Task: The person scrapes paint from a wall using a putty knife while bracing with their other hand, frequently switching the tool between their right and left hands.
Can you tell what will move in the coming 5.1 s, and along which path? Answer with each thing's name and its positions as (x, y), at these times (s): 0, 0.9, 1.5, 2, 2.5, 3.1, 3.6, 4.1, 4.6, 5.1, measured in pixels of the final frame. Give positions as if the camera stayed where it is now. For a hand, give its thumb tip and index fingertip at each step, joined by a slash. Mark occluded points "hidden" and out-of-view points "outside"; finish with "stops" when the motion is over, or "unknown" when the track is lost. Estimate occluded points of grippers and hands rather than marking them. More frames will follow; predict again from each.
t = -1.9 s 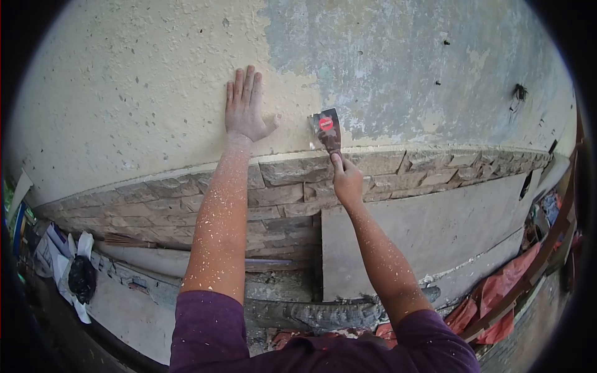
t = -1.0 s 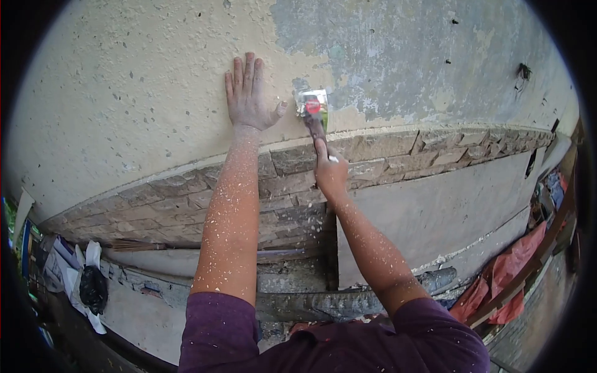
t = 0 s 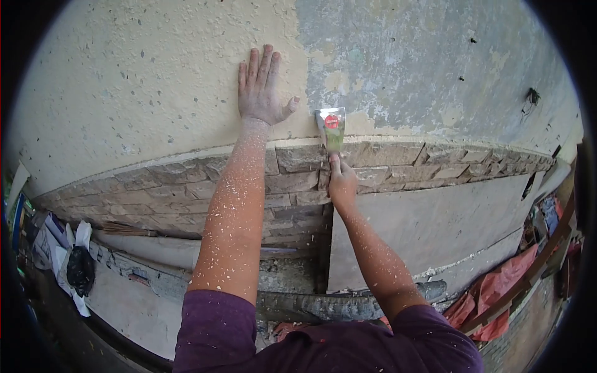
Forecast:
metal putty knife with red sticker and brown handle: (333, 140) (334, 147) (324, 91) (279, 142) (277, 93) (298, 146) (275, 138) (247, 47) (258, 60) (283, 96)
left hand: (299, 93)/(274, 50) (287, 88)/(263, 51) (304, 142)/(314, 138) (284, 167)/(287, 178) (288, 131)/(282, 140) (305, 168)/(298, 176) (278, 156)/(273, 170) (254, 74)/(249, 97) (270, 80)/(262, 100) (292, 114)/(277, 129)
right hand: (334, 151)/(331, 172) (340, 154)/(337, 168) (320, 112)/(307, 123) (336, 29)/outside unknown

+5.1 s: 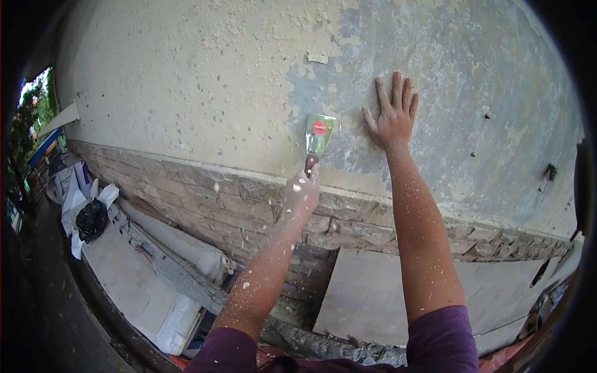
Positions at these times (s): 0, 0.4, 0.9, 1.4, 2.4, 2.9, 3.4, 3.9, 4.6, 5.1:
metal putty knife with red sticker and brown handle: (315, 147) (318, 165) (316, 95) (298, 113) (337, 52) (317, 26) (327, 42) (327, 81) outside (310, 28)
left hand: (317, 163)/(305, 172) (318, 180)/(309, 193) (321, 125)/(313, 142) (300, 134)/(292, 153) (337, 72)/(316, 89) (321, 40)/(306, 69) (329, 56)/(315, 85) (325, 93)/(309, 120) (369, 9)/(351, 38) (313, 39)/(301, 73)

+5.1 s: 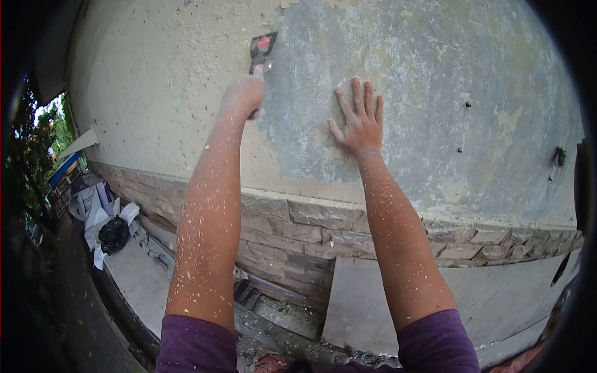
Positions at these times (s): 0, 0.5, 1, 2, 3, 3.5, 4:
metal putty knife with red sticker and brown handle: (259, 57) (257, 108) (241, 109) (235, 74) (242, 89) (260, 104) (276, 85)
left hand: (263, 67)/(260, 99) (259, 120)/(257, 151) (243, 124)/(241, 151) (238, 87)/(235, 113) (242, 100)/(234, 122) (258, 109)/(245, 126) (277, 93)/(261, 114)

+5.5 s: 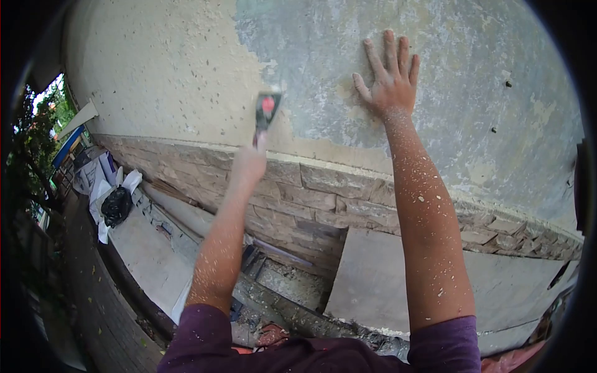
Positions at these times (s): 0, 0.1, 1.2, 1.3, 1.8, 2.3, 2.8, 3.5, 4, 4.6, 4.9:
metal putty knife with red sticker and brown handle: (263, 121) (266, 151) (266, 151) (262, 149) (254, 81) (265, 139) (254, 109) (262, 153) (283, 165) (280, 152) (287, 164)
left hand: (265, 132)/(258, 149) (267, 161)/(261, 181) (266, 162)/(266, 178) (262, 156)/(262, 171) (259, 107)/(255, 121) (265, 150)/(260, 168) (255, 122)/(255, 142) (262, 166)/(258, 182) (284, 172)/(280, 188) (283, 178)/(292, 185) (278, 190)/(282, 187)

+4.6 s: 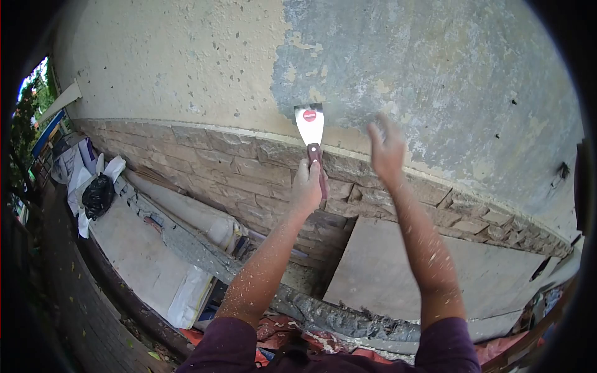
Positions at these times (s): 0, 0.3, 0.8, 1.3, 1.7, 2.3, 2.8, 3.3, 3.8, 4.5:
metal putty knife with red sticker and brown handle: (312, 137) (322, 149) (319, 106) (327, 126) (368, 157) (381, 157) (402, 146) (383, 129) (375, 151) (382, 189)
left hand: (316, 164)/(321, 172) (312, 176)/(313, 173) (278, 73)/(260, 55) (277, 76)/(260, 56) unknown
right hand: (370, 124)/(377, 113) (317, 171)/(310, 166) (315, 122)/(311, 139) (324, 140)/(314, 153) (365, 168)/(351, 183) (382, 163)/(369, 182) (399, 158)/(384, 173) (381, 143)/(370, 158) (370, 161)/(358, 176) (380, 197)/(370, 211)

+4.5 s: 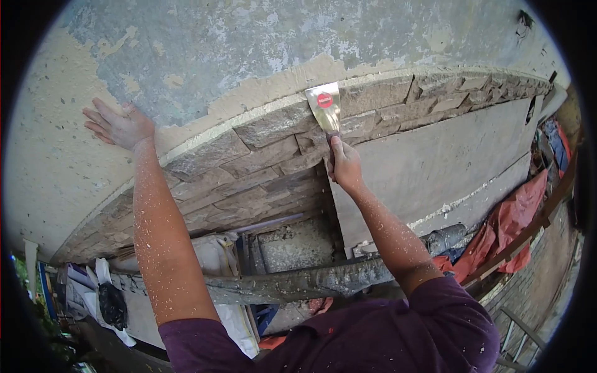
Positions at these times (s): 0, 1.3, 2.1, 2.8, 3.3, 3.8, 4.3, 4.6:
metal putty knife with red sticker and brown handle: (329, 121) (435, 73) (417, 65) (436, 66) (421, 72) (407, 75) (405, 75) (402, 70)
right hand: (333, 132)/(331, 154) (450, 84)/(456, 81) (437, 75)/(443, 72) (450, 78)/(457, 80) (434, 81)/(441, 84) (421, 86)/(430, 88) (413, 81)/(419, 82) (412, 82)/(421, 83)

